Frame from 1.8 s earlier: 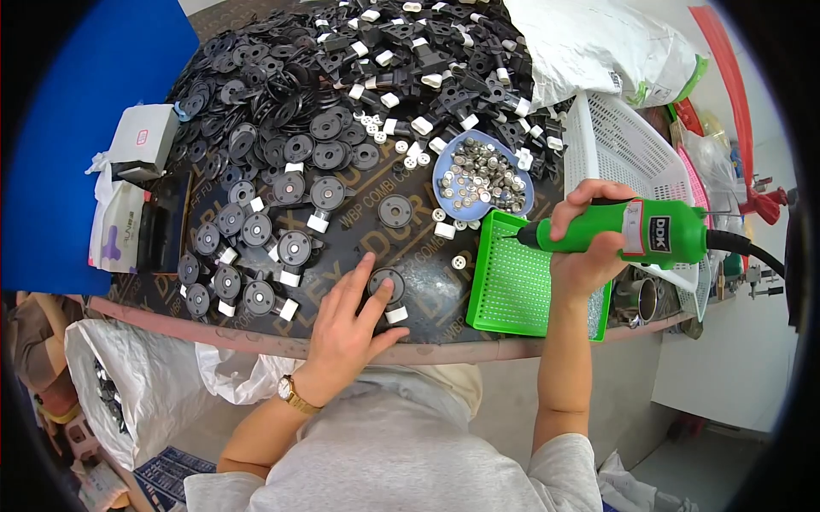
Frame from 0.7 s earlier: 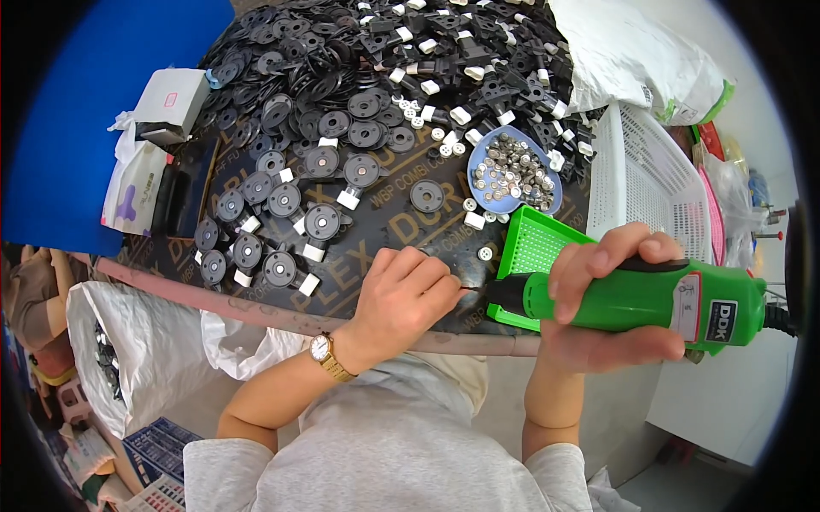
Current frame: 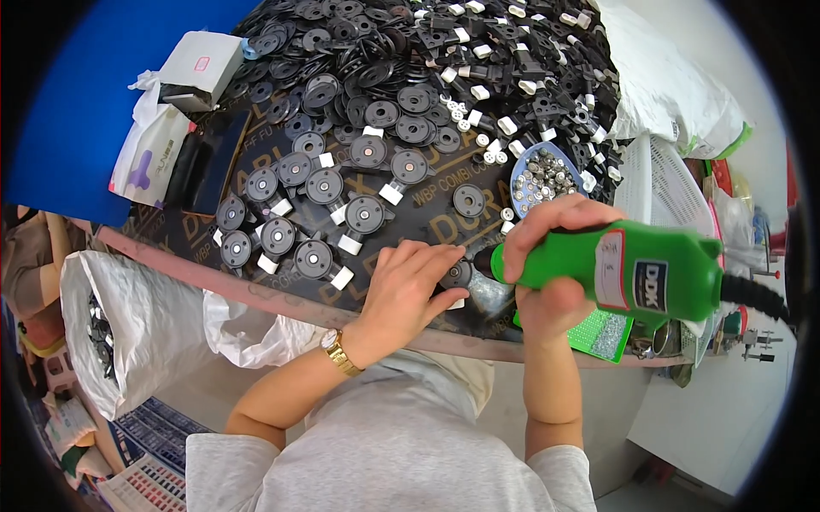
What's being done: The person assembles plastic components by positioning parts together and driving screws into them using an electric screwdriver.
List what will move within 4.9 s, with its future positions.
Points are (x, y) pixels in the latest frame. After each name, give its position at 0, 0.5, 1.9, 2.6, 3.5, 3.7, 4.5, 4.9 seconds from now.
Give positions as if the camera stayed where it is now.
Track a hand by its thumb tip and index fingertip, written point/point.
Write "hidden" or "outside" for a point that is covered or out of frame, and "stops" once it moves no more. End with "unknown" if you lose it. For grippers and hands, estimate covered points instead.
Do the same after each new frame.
green electric screwdriver: (609, 266) (586, 231) (679, 270) (664, 252) (660, 252) (660, 250) (627, 294) (590, 287)
right hand: (565, 300)/(568, 202) (499, 218)/(539, 186) (685, 280)/(670, 218) (656, 256)/(642, 212) (647, 254)/(639, 212) (645, 252)/(634, 209) (615, 372)/(580, 229) (550, 358)/(522, 231)

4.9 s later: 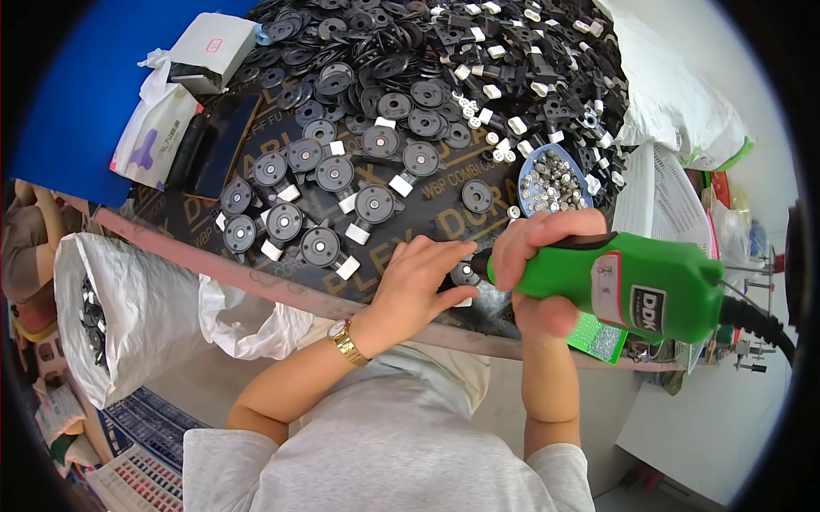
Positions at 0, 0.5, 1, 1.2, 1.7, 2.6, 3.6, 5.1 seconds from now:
green electric screwdriver: (605, 279) (592, 231) (686, 255) (669, 243) (657, 236) (655, 235) (614, 304) (675, 246)
left hand: (469, 295)/(473, 246) (469, 293)/(470, 251) (467, 293)/(462, 249) (466, 293)/(458, 250) (467, 295)/(459, 249) (466, 295)/(460, 250) (469, 292)/(464, 249) (271, 298)/(269, 286)
right hand: (567, 347)/(538, 224) (488, 224)/(530, 183) (661, 235)/(666, 214) (637, 227)/(645, 204) (611, 217)/(633, 198) (606, 218)/(633, 199) (551, 355)/(573, 235) (657, 240)/(660, 202)

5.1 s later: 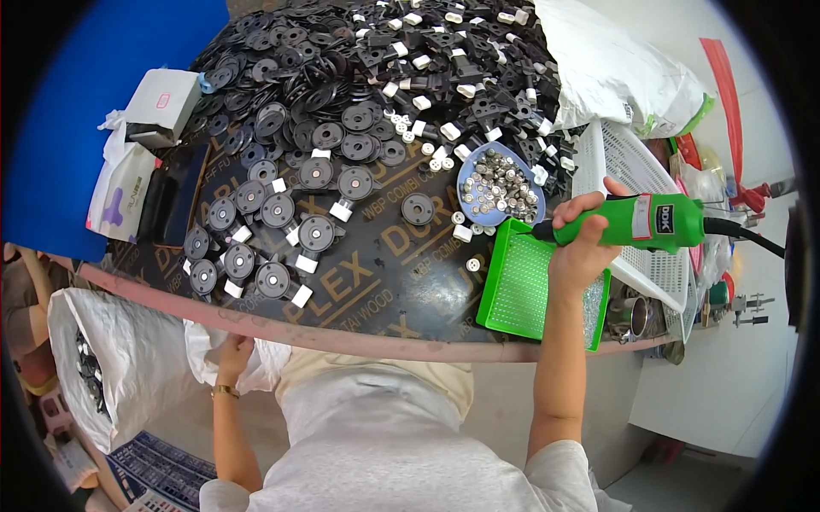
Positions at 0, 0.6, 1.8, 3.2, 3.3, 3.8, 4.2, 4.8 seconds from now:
green electric screwdriver: (628, 221) (615, 219) (659, 273) (542, 214) (533, 208) (607, 290) (633, 330) (633, 328)
black disc assembly with white tab: (356, 182) (356, 182) (363, 192) (425, 274) stops
left hand: (251, 333)/(248, 322) (416, 367)/(412, 352) (376, 221)/(370, 194) (400, 308)/(425, 276) (403, 309)/(428, 278) (433, 310)/(437, 283) (439, 326)/(445, 316) (434, 325)/(431, 280)
right hand: (603, 219)/(607, 179) (578, 218)/(588, 175) (657, 298)/(647, 204) (436, 230)/(476, 182) (433, 237)/(478, 170) (576, 333)/(562, 198) (657, 404)/(656, 256) (645, 404)/(650, 251)

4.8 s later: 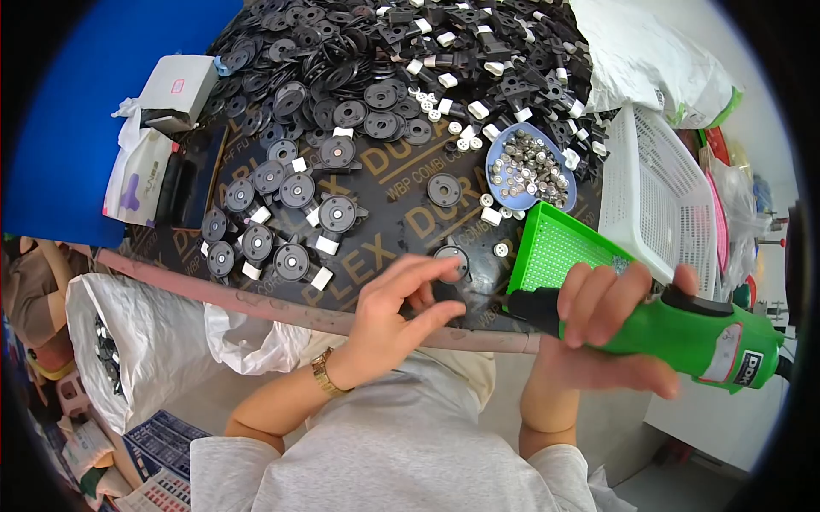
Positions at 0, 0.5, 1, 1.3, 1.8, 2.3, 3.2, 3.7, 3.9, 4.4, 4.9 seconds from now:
green electric screwdriver: (666, 330) (604, 281) (595, 235) (673, 241) (651, 205) (646, 201) (591, 281) (571, 280) (577, 263) (656, 286) (652, 222)
black disc assembly with white tab: (450, 262) (453, 265) (457, 271) (444, 268) (442, 271) (436, 268) (445, 274) (448, 273) (451, 272) (424, 296) hidden
left hand: (458, 312)/(456, 265) (453, 287)/(454, 244) (463, 293)/(447, 259) (464, 286)/(454, 248) (442, 297)/(447, 253) (443, 293)/(436, 249) (452, 298)/(443, 254) (454, 295)/(444, 257) (460, 292)/(444, 257) (440, 307)/(422, 275) (258, 328)/(254, 326)
right hand: (671, 414)/(688, 246) (550, 326)/(563, 199) (495, 222)/(534, 203) (636, 212)/(654, 183) (605, 188)/(622, 164) (591, 185)/(617, 166) (514, 330)/(529, 213) (454, 305)/(503, 223) (477, 242)/(519, 221) (646, 318)/(636, 206) (620, 219)/(628, 181)

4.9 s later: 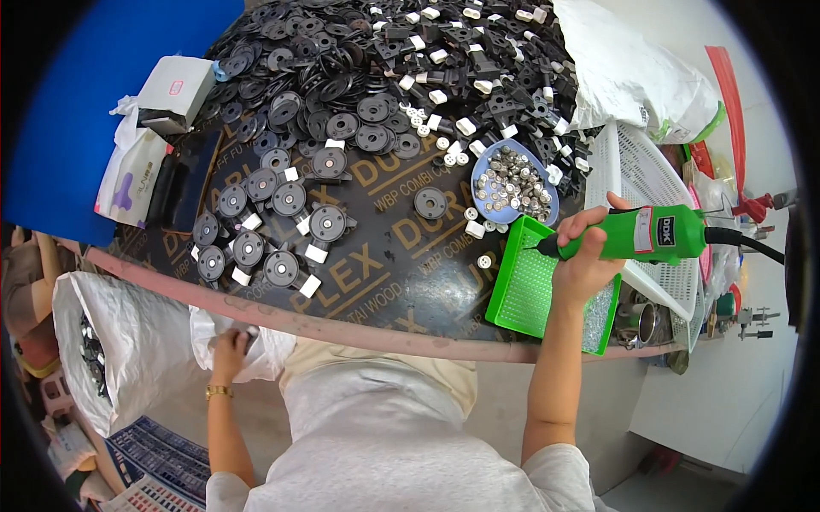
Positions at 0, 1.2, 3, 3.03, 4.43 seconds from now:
green electric screwdriver: (630, 234) (624, 248) (645, 240) (643, 240) (555, 238)
black disc assembly with white tab: (328, 223) (368, 224) (420, 254) (420, 255) (425, 264)
left hand: (243, 335)/(239, 333) (369, 266)/(379, 237) (420, 299)/(429, 253) (420, 299)/(429, 254) (424, 305)/(428, 265)
right hand: (599, 232)/(608, 196) (595, 285)/(582, 162) (639, 260)/(619, 193) (632, 260)/(615, 194) (512, 303)/(497, 177)

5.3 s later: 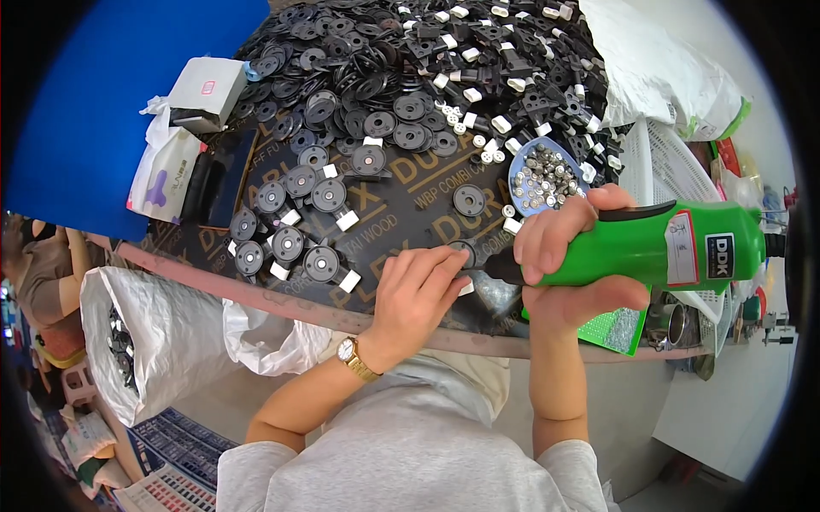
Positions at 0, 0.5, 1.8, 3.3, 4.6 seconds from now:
green electric screwdriver: (641, 247) (646, 257) (686, 261) (597, 241) (579, 237)
black disc assembly with white tab: (463, 255) (458, 258) (442, 266) (454, 257) (455, 257)
left hand: (459, 283)/(464, 258) (464, 279)/(458, 241) (460, 287)/(446, 247) (464, 278)/(453, 239) (465, 280)/(455, 239)
right hand: (652, 326)/(592, 181) (634, 340)/(590, 180) (654, 253)/(655, 200) (538, 267)/(544, 180) (520, 266)/(525, 179)

